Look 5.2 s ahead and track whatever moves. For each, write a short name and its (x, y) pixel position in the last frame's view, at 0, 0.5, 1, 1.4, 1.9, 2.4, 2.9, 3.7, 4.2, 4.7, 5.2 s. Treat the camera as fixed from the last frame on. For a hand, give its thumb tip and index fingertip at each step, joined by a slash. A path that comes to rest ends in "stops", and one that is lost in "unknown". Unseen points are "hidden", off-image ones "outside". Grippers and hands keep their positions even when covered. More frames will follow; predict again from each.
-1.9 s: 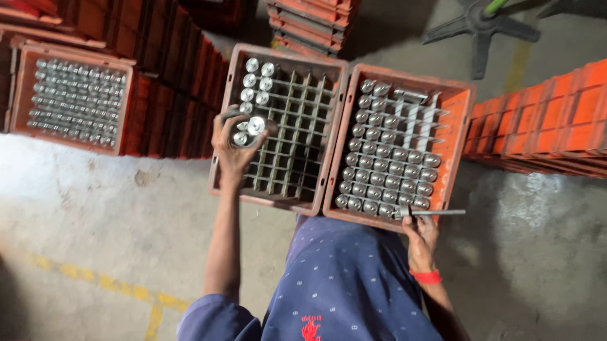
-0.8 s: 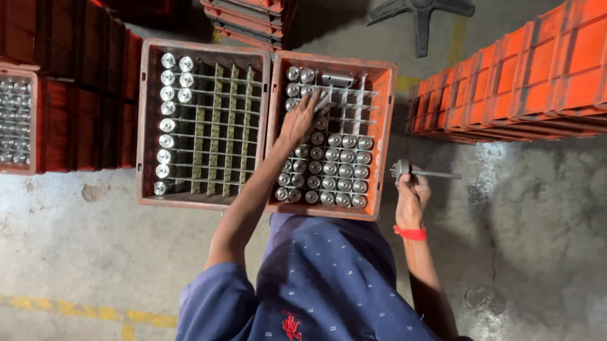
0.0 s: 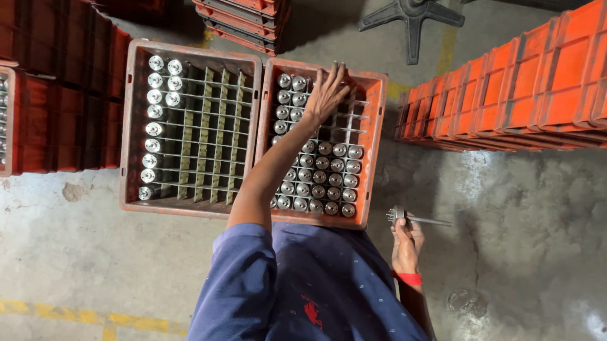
metal pin gauge with long handle: (411, 218) (399, 205) (386, 202) (383, 187) (340, 176) (345, 182) (340, 185) (383, 185) (365, 190) (339, 188) (331, 195)
shiny steel cylinder: (340, 89) (325, 88) (320, 86) stops
shiny steel cylinder: (145, 192) (145, 192) (145, 192) (145, 192) (150, 191) (135, 174) (309, 199) (318, 136) (326, 133) stops
shiny steel cylinder: (148, 175) (148, 175) (148, 175) (148, 175) (148, 175) (148, 175) (148, 175) (148, 175) (150, 174) (178, 174) (307, 205)
left hand: (341, 90)/(353, 74) (306, 116)/(297, 98) (335, 87)/(335, 71) (229, 179)/(217, 158) (158, 179)/(153, 175) (139, 168)/(150, 158) (316, 207)/(314, 193) (309, 151)/(322, 129) (160, 177)/(145, 160) (209, 166)/(203, 160) (313, 211)/(312, 199)
right hand: (400, 218)/(403, 210) (387, 206)/(391, 197) (372, 207)/(374, 198) (365, 192)/(369, 183) (327, 186)/(330, 175) (331, 190)/(334, 180) (326, 201)/(328, 183) (368, 187)/(370, 177) (350, 192)/(352, 185) (326, 198)/(327, 186) (318, 212)/(322, 195)

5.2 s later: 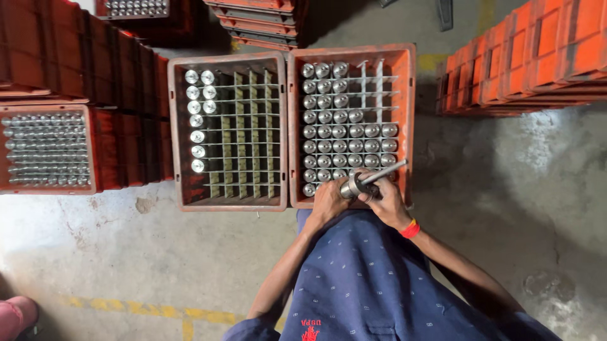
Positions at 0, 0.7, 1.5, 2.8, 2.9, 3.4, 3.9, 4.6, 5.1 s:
metal pin gauge with long handle: (370, 178) (427, 163) (387, 169) (447, 158) (450, 158) (419, 175) (394, 178) (374, 182) (440, 154)
shiny steel cylinder: (346, 190) (363, 116) (373, 115) stops
shiny steel cylinder: (198, 166) (198, 166) (200, 165) (369, 137) (383, 120) (390, 115) stops
shiny steel cylinder: (198, 152) (198, 152) (198, 152) (198, 152) (198, 152) (198, 152) (190, 163) (349, 196) (353, 109)
left hand: (354, 197)/(352, 185) (356, 135)/(367, 115) (213, 160)/(197, 154) (377, 148)/(365, 125) (379, 129)/(383, 102) (239, 157)/(229, 138) (205, 161)/(187, 156) (355, 207)/(355, 192) (356, 120)/(351, 93)
right hand: (358, 196)/(360, 179) (409, 167)/(413, 160) (371, 177)/(374, 166) (428, 164)/(434, 154) (431, 164)/(438, 154) (403, 181)/(407, 171) (378, 187)/(382, 176) (363, 200)/(364, 182) (420, 161)/(427, 146)

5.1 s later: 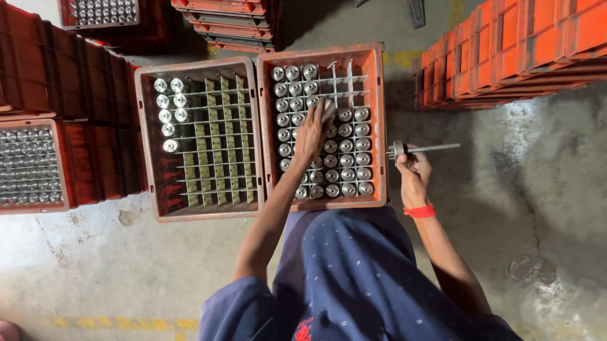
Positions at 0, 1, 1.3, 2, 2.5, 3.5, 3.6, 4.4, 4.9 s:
metal pin gauge with long handle: (414, 150) (367, 175) (344, 169) (395, 157) (402, 167) (344, 166) (338, 165) (413, 156) (403, 176)
shiny steel cylinder: (170, 146) (163, 151) (244, 165) (332, 166) (318, 114) (345, 100) stops
shiny steel cylinder: (168, 130) (168, 130) (168, 130) (168, 130) (168, 130) (250, 158) (287, 175) (340, 116) (361, 98)
left hand: (332, 120)/(324, 93) (176, 148)/(157, 146) (264, 162)/(261, 168) (351, 173)/(335, 146) (323, 122)/(323, 105) (274, 158)/(272, 163) (302, 175)/(295, 171) (349, 127)/(337, 99) (316, 118)/(313, 102)
right hand: (395, 157)/(401, 143) (354, 183)/(356, 173) (335, 187)/(335, 171) (379, 164)/(379, 155) (385, 172)/(387, 162) (334, 183)/(334, 168) (329, 181)/(330, 166) (395, 160)/(400, 149) (387, 179)/(388, 170)

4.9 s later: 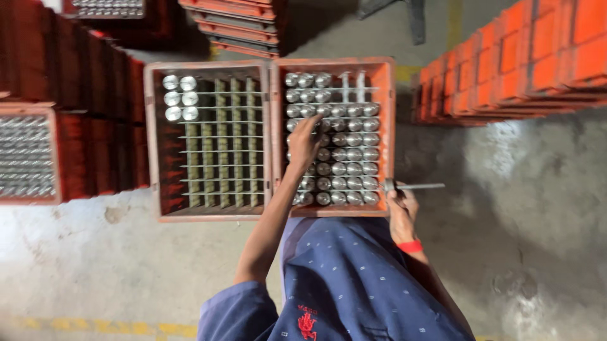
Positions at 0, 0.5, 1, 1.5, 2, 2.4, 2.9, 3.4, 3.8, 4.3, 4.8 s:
metal pin gauge with long handle: (405, 187) (374, 182) (358, 176) (350, 185) (412, 164) (410, 173) (398, 185) (375, 183) (387, 187) (349, 184) (355, 185)
shiny steel cylinder: (190, 114) (193, 112) (244, 149) (328, 200) (346, 167) (336, 90) (339, 95) stops
shiny steel cylinder: (173, 114) (173, 114) (173, 114) (173, 114) (173, 114) (173, 114) (173, 114) (173, 114) (179, 111) (250, 160) (324, 203)
left hand: (323, 125)/(322, 110) (193, 107)/(187, 90) (265, 148)/(263, 146) (335, 210)/(333, 197) (355, 178)/(344, 156) (325, 102)/(339, 76) (194, 122)/(163, 104) (158, 113)/(145, 106) (195, 106)/(172, 98) (274, 159)/(270, 161) (329, 209)/(325, 196)
right hand: (389, 189)/(390, 180) (358, 189)/(362, 178) (344, 190)/(346, 178) (340, 204)/(341, 186) (398, 169)/(398, 159) (398, 176)/(399, 166) (384, 189)/(386, 179) (360, 188)/(363, 176) (385, 199)/(379, 182) (340, 198)/(341, 179) (344, 201)/(345, 182)

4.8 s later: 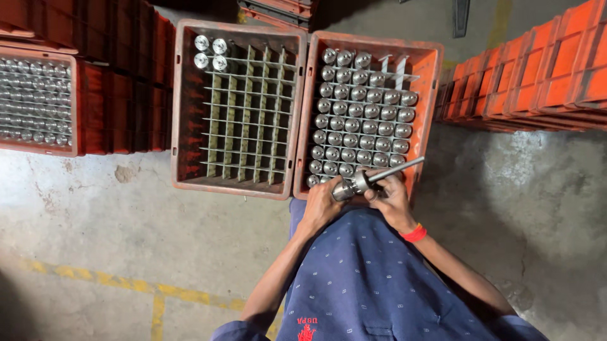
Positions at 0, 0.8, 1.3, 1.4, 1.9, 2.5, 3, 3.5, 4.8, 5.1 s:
metal pin gauge with long handle: (377, 176) (453, 174) (432, 190) (428, 190) (405, 198) (365, 171) (404, 173) (435, 187) (375, 175) (376, 182)
shiny steel cylinder: (343, 190) (363, 98) (380, 62) stops
shiny steel cylinder: (219, 63) (219, 63) (219, 63) (219, 63) (217, 67) (337, 189) (355, 185) (391, 81) stops
shiny steel cylinder: (201, 61) (201, 61) (201, 61) (201, 61) (201, 61) (201, 61) (201, 61) (201, 61) (296, 152) (343, 196)
left hand: (346, 197)/(343, 184) (365, 111)/(358, 81) (304, 96)/(297, 77) (264, 84)/(235, 65) (231, 71)/(213, 56) (341, 199)/(337, 182) (365, 199)/(356, 176) (387, 90)/(395, 66) (321, 153)/(308, 157) (350, 206)/(347, 191)
right hand: (364, 191)/(368, 173) (431, 182)/(442, 168) (415, 194)/(421, 184) (411, 195)/(416, 185) (387, 202)/(398, 190) (353, 188)/(357, 170) (390, 187)/(394, 172) (416, 191)/(423, 182) (361, 188)/(366, 172) (363, 201)/(366, 180)

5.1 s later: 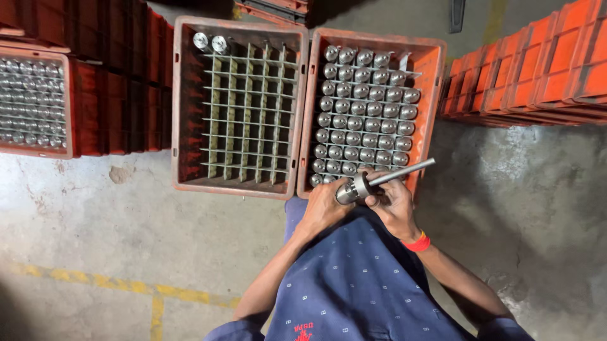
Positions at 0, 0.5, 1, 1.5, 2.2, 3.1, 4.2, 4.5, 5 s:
metal pin gauge with long handle: (379, 180) (430, 173) (446, 187) (418, 192) (386, 182) (411, 170) (413, 200) (406, 203) (372, 169)
shiny steel cylinder: (346, 194) (362, 171) (404, 79) (414, 80) stops
shiny steel cylinder: (219, 44) (219, 44) (219, 44) (221, 48) (216, 93) (354, 172) (402, 63) stops
shiny steel cylinder: (200, 41) (200, 41) (200, 41) (200, 41) (200, 41) (200, 41) (203, 44) (190, 54) (332, 184)
left hand: (353, 204)/(349, 189) (372, 183)/(362, 156) (404, 91)/(414, 72) (232, 50)/(212, 39) (218, 103)/(227, 81) (363, 184)/(353, 161) (222, 49)/(196, 32) (216, 62)/(196, 45) (340, 189)/(332, 176)
right hand: (367, 200)/(369, 178) (410, 185)/(416, 170) (427, 192)/(432, 181) (401, 198)/(407, 187) (369, 189)/(376, 175) (394, 183)/(399, 168) (396, 204)/(403, 192) (390, 204)/(398, 192) (361, 188)/(361, 171)

